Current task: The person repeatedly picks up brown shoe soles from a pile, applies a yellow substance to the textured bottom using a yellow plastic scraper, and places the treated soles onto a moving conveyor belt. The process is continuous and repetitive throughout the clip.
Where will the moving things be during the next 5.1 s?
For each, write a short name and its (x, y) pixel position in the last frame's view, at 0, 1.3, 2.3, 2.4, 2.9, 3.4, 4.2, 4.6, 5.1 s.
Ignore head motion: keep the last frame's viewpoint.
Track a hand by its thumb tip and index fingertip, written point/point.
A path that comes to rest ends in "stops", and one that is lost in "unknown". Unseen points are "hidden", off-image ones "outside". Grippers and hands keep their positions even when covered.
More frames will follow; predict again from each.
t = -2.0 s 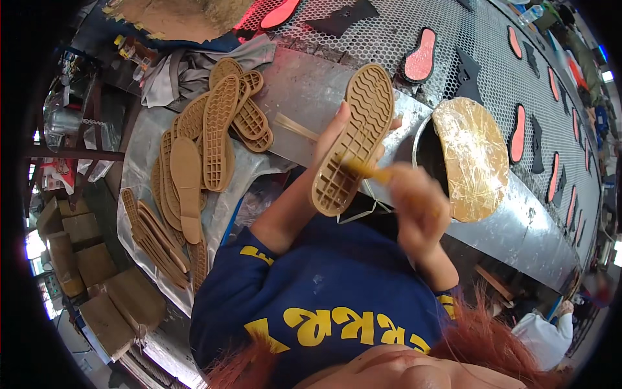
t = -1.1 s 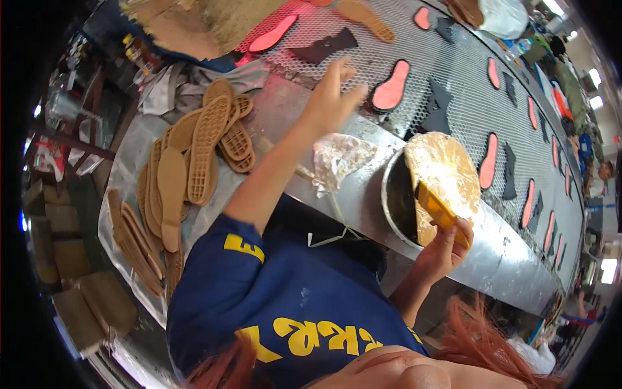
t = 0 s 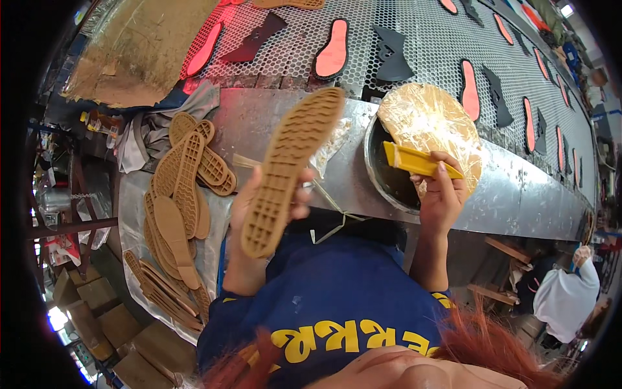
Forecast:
yellow plastic glue brush: (420, 161) (418, 191) (396, 248) (397, 246) (398, 244) (456, 177) (449, 188) (431, 182) (393, 221)
brown rubber shoe sole: (289, 170) (397, 195) (381, 183) (380, 186) (377, 204) (343, 164) (325, 195) (360, 217) (368, 225)
left hand: (253, 164)/(296, 154) (342, 214)/(386, 198) (323, 157)/(387, 151) (324, 157)/(389, 152) (330, 160)/(388, 160) (320, 164)/(349, 144) (340, 205)/(297, 155) (367, 230)/(342, 174) (382, 223)/(363, 166)
right hand: (441, 166)/(436, 154) (433, 233)/(437, 202) (429, 266)/(417, 251) (436, 259)/(420, 249) (436, 229)/(420, 230) (492, 185)/(485, 175) (479, 202)/(472, 188) (443, 218)/(448, 192) (388, 274)/(408, 238)

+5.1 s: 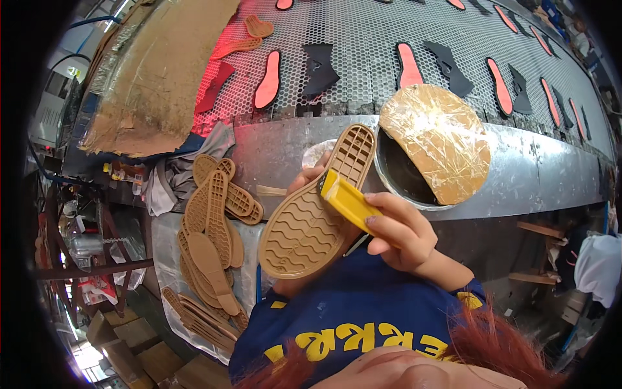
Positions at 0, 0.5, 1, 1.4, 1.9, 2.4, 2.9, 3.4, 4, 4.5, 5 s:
yellow plastic glue brush: (354, 204) (300, 239) (294, 247) (357, 217) (340, 176) (340, 205) (336, 255) (450, 187) (458, 167) (451, 166) (435, 177)
brown rubber shoe sole: (317, 204) (321, 201) (334, 203) (325, 190) (322, 200) (330, 202) (332, 198) (322, 66) (303, 29) stops
brown rubber shoe sole: (212, 271) (212, 271) (212, 271) (212, 271) (212, 271) (212, 271) (212, 271) (212, 271) (212, 271) (224, 228) (196, 195)
left hand: (354, 211)/(326, 167) (367, 206)/(328, 159) (331, 206)/(339, 171) (323, 196)/(338, 158) (269, 178)/(340, 157) (291, 169)/(349, 160) (299, 158)/(345, 142) (278, 51)/(311, 43) (262, 219)/(217, 197) (236, 265)/(208, 223) (211, 232)/(172, 197)
right hand: (361, 253)/(371, 217) (323, 303)/(323, 264) (326, 302)/(332, 267) (370, 254)/(398, 242) (361, 205)/(349, 197) (381, 202)/(372, 196) (365, 268)/(357, 266) (470, 205)/(475, 195) (478, 180)/(480, 172) (470, 177)/(471, 165) (445, 184)/(446, 176)

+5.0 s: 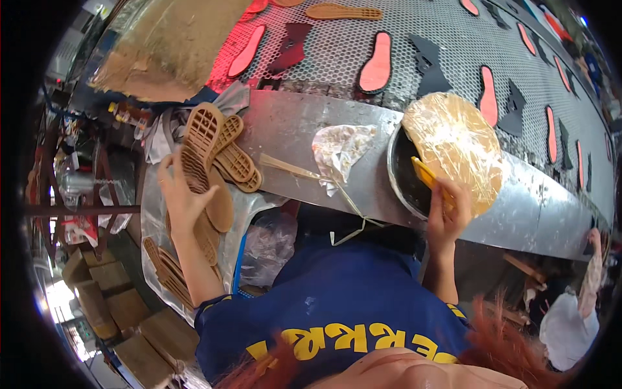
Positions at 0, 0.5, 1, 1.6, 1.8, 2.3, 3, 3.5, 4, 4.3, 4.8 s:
yellow plastic glue brush: (430, 179) (419, 188) (424, 189) (469, 173) (452, 184) (453, 180) (443, 216) (432, 248) (433, 266) (438, 268) (448, 268)
brown rubber shoe sole: (199, 148) (242, 140) (247, 119) (362, 154) (394, 181) (420, 207) (424, 210) (424, 198) (428, 206) (435, 218) (441, 238)
left hand: (208, 186)/(178, 148) (216, 170)/(214, 118) (232, 113)/(211, 104) (322, 163)/(374, 162) (348, 193)/(392, 179) (372, 228)/(409, 199) (371, 214)/(414, 191) (378, 176)/(425, 166) (388, 171)/(436, 169) (396, 174)/(443, 177) (407, 185)/(449, 197)
right hand: (437, 188)/(440, 181) (426, 191)/(427, 183) (431, 192)/(435, 183) (500, 205)/(498, 188) (471, 240)/(476, 210) (448, 232)/(462, 208) (461, 245)/(463, 234) (440, 279)/(450, 266) (466, 295)/(462, 279) (482, 272)/(478, 263) (486, 258)/(484, 250)

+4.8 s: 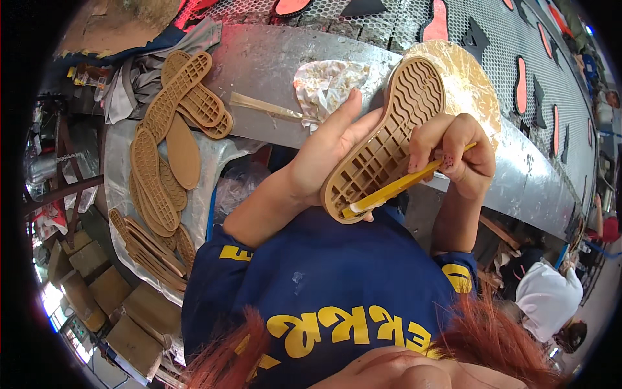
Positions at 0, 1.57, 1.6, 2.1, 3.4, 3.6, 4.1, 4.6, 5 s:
yellow plastic glue brush: (403, 183) (429, 109) (429, 110) (411, 128) (325, 206) (321, 211) (409, 150) (326, 174) (313, 184)
brown rubber shoe sole: (389, 142) (316, 135) (317, 135) (332, 144) (354, 143) (357, 144) (333, 115) (359, 144) (358, 143)
left hand: (346, 86)/(404, 113) (367, 136)/(338, 81) (368, 137)/(339, 82) (382, 146)/(353, 87) (410, 162)/(396, 100) (412, 165)/(400, 103) (397, 154)/(389, 86) (368, 107)/(404, 108) (378, 111)/(411, 120)
right hand: (453, 169)/(449, 160) (451, 166)/(445, 138) (449, 162)/(445, 135) (425, 184)/(427, 152) (366, 309)/(361, 260) (353, 297)/(361, 263) (401, 221)/(444, 209) (359, 230)/(352, 234) (351, 236)/(341, 239)

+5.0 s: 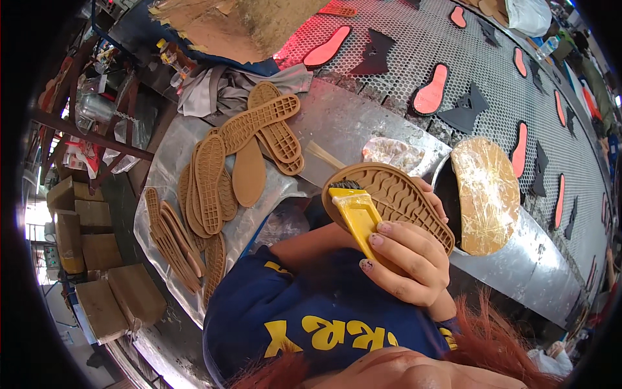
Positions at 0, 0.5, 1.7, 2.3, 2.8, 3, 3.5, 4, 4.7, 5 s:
yellow plastic glue brush: (362, 222) (370, 215) (449, 222) (493, 223) (396, 254) (391, 251) (398, 257) (431, 244) (528, 213) (481, 201)
brown rubber shoe sole: (391, 206) (390, 202) (365, 179) (378, 185) (407, 201) (409, 204) (407, 201) (407, 202) (410, 162) (413, 194)
left hand: (411, 185)/(434, 197) (416, 191)/(435, 205) (397, 211)/(407, 153) (419, 198)/(413, 149) (448, 228)/(463, 190) (449, 228)/(466, 194) (451, 226)/(469, 202) (445, 219)/(450, 169) (417, 163)/(433, 158) (407, 156)/(444, 189)
right hand: (375, 262)/(371, 258) (384, 256)/(380, 252) (454, 228)/(457, 224) (510, 249)/(509, 235) (405, 315)/(421, 290) (399, 314)/(417, 290) (418, 302)/(430, 294) (458, 291)/(462, 277) (534, 241)/(542, 226) (487, 210)/(498, 205)

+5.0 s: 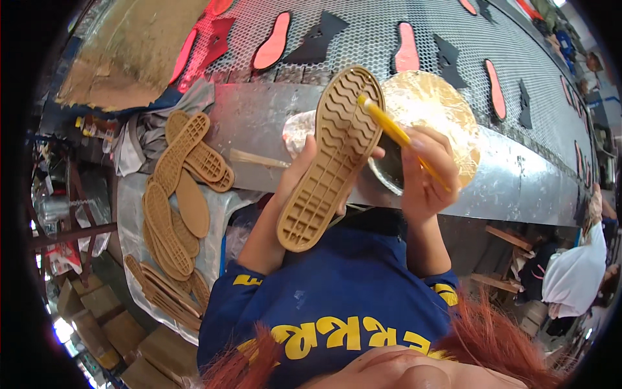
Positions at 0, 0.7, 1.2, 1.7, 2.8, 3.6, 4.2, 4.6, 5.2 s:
yellow plastic glue brush: (400, 138) (329, 204) (383, 148) (457, 165) (430, 163) (406, 171) (435, 136) (435, 139) (446, 141)
brown rubber shoe sole: (333, 158) (333, 160) (326, 164) outside outside stops
brown rubber shoe sole: (179, 152) (179, 152) (179, 152) (179, 152) (176, 153) (223, 124) (274, 122) (355, 155) (394, 178)
left hand: (298, 125)/(361, 139) (315, 132)/(360, 138) (308, 134)/(352, 133) outside (179, 168)/(152, 147) (210, 106)/(184, 99) (260, 122)/(294, 119) (311, 162)/(371, 167) (345, 199)/(391, 190)
right hand: (413, 144)/(421, 135) (367, 208)/(365, 204) (394, 161)/(393, 152) (471, 180)/(479, 170) (442, 173)/(444, 165) (411, 173)/(413, 173) (460, 143)/(448, 128) (461, 177)/(463, 149) (450, 183)/(465, 155)

